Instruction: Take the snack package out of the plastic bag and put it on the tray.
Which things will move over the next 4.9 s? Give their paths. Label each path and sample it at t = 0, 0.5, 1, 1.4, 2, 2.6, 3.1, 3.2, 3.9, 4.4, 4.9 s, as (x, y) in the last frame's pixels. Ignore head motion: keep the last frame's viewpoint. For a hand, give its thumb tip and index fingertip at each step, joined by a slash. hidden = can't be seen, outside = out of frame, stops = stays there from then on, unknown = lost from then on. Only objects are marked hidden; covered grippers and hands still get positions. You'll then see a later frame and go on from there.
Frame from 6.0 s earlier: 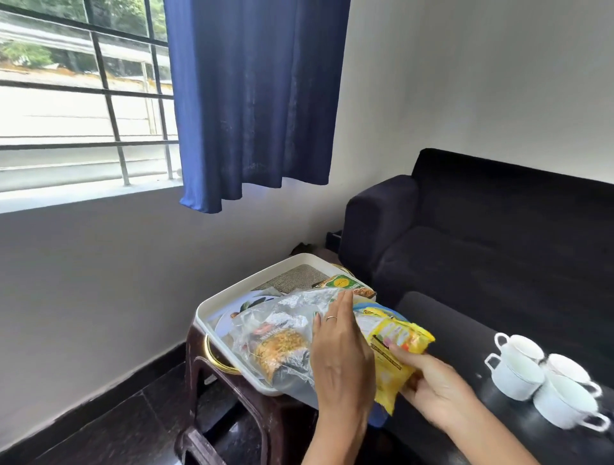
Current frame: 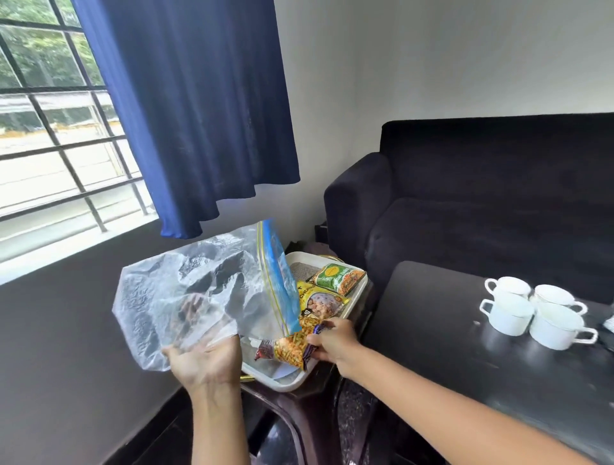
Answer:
clear zip bag with blue seal: hidden hidden (227, 287) (297, 259) (320, 279) (309, 286) (299, 303) (304, 306) (417, 283) (612, 357) outside

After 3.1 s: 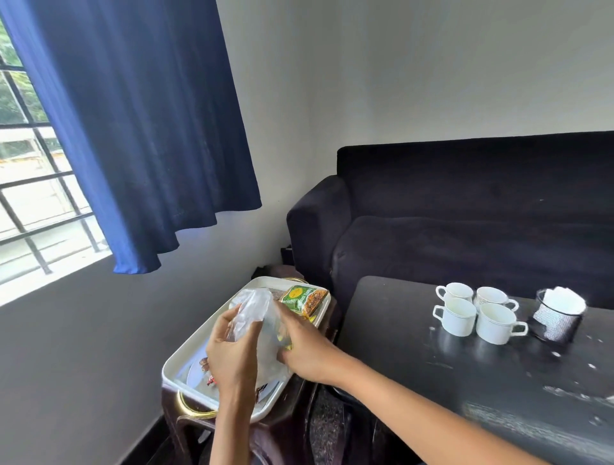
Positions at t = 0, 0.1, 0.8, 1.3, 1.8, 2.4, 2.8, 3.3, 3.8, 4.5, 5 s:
clear zip bag with blue seal: (261, 328) (266, 330) (363, 297) (518, 343) outside outside outside outside outside outside outside
left hand: (258, 317)/(249, 305) (264, 316)/(254, 303) (382, 312)/(355, 283) (515, 357)/(489, 319) outside outside outside outside outside outside outside
right hand: (272, 349)/(264, 293) (272, 342)/(265, 300) (400, 304)/(402, 305) (573, 356)/(536, 340) outside outside outside outside outside outside outside

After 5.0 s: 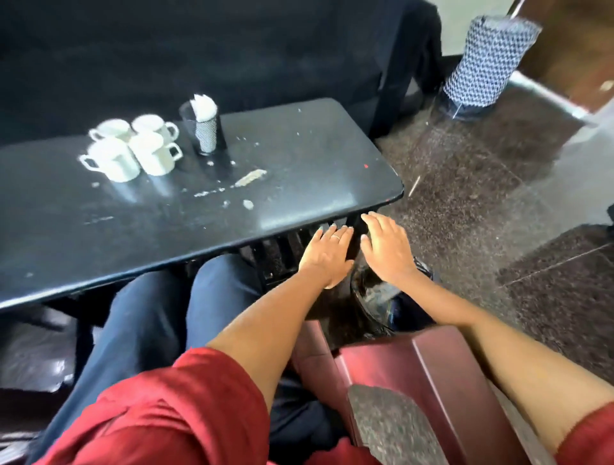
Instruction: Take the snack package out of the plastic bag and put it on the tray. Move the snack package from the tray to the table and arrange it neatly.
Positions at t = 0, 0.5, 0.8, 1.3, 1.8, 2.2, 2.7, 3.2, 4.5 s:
maroon and orange Mixture snack packet: outside outside outside outside outside outside outside outside (24, 195)
left hand: (353, 255)/(348, 221) (241, 188)/(225, 138) (47, 185)/(6, 126) outside outside outside outside outside outside
right hand: (365, 235)/(366, 215) (245, 163)/(236, 123) (65, 159)/(37, 108) outside outside outside outside outside outside

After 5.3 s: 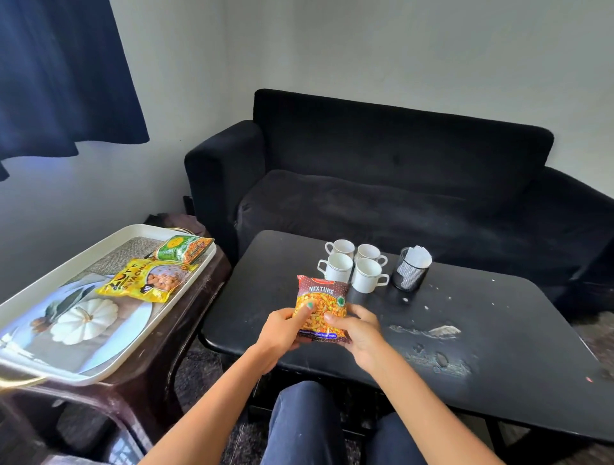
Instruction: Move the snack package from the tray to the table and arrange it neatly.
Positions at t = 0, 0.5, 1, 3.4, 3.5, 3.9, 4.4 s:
yellow soya chunks packet: (148, 279) (148, 279) (148, 279) hidden (183, 243) (237, 245) (257, 268)
maroon and orange Mixture snack packet: (321, 309) (321, 335) (318, 328) stops
left hand: (312, 302)/(315, 320) (314, 350)/(306, 330) (315, 357)/(309, 330) unknown
right hand: (321, 318)/(329, 305) (324, 356)/(343, 329) (311, 360)/(317, 323) (188, 258)/(185, 257) (210, 243)/(208, 236) (238, 241)/(241, 241) (245, 248)/(249, 241)

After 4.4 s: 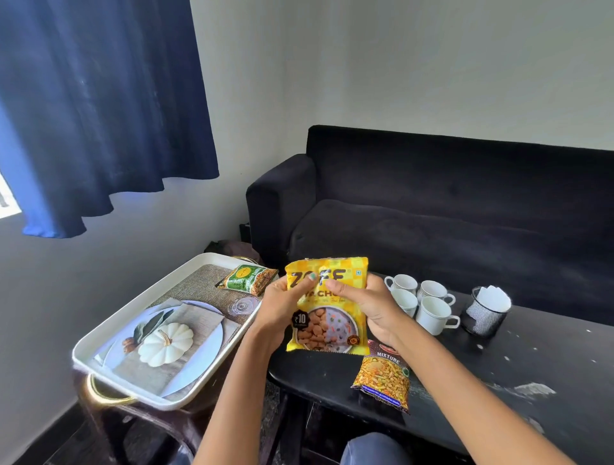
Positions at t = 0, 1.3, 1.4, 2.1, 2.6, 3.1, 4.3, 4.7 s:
yellow soya chunks packet: (327, 305) (366, 302) (364, 298) (440, 368) (451, 400) (440, 384) (420, 401) (420, 401)
left hand: (319, 274)/(323, 279) (360, 306)/(357, 311) (356, 304)/(356, 305) (401, 359)/(411, 354) (397, 407)/(392, 365) (386, 402)/(383, 363) (324, 332)/(304, 313) unknown
right hand: (325, 287)/(325, 279) (366, 279)/(363, 274) (361, 293)/(358, 283) (437, 378)/(438, 363) (458, 403)/(477, 365) (417, 392)/(426, 365) (298, 295)/(299, 282) unknown

